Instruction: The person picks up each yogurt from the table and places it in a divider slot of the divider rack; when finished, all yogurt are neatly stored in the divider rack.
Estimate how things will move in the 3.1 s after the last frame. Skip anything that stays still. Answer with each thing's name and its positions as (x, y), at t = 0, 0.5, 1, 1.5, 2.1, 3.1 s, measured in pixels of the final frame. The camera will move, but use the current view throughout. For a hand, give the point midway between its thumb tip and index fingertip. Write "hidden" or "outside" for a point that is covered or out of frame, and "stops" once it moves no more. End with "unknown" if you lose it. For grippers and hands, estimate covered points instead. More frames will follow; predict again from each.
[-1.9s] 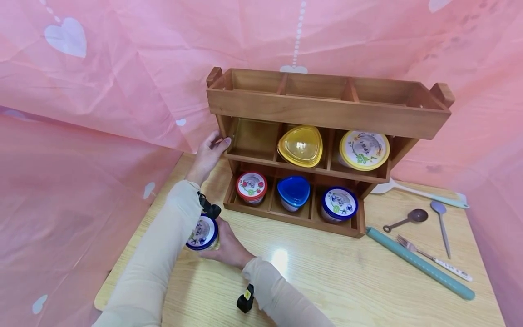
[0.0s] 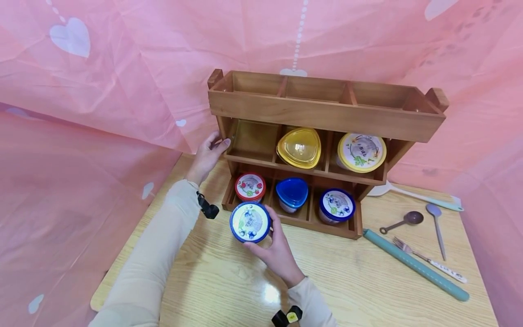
round yogurt cup with blue-rimmed lid: (250, 223) (253, 195) (245, 161) (243, 144) (246, 138) (246, 140)
right hand: (263, 223) (267, 196) (258, 161) (256, 145) (258, 137) (260, 158)

